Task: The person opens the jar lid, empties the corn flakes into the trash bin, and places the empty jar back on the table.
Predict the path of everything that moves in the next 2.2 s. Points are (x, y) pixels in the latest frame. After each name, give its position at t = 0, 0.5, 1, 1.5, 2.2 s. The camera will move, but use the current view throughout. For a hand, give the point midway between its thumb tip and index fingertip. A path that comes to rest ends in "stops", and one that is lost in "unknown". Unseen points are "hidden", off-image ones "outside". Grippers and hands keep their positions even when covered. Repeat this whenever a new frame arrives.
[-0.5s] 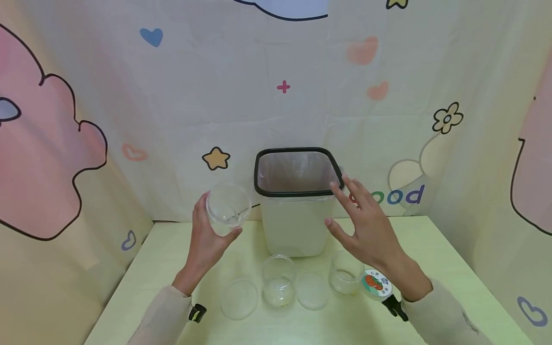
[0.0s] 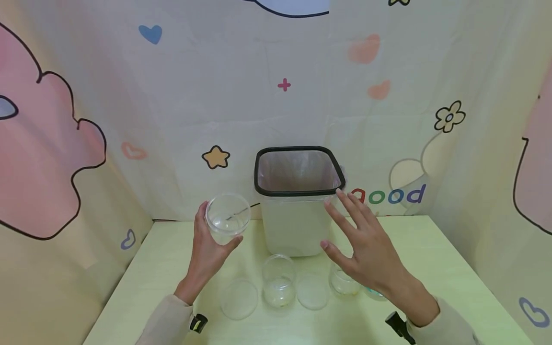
clear plastic jar: (228, 218) (227, 229) (230, 240) (233, 245) (235, 251)
left hand: (230, 217) (230, 228) (232, 237) (235, 242) (236, 245)
right hand: (323, 219) (315, 245) (312, 265) (310, 275) (310, 280)

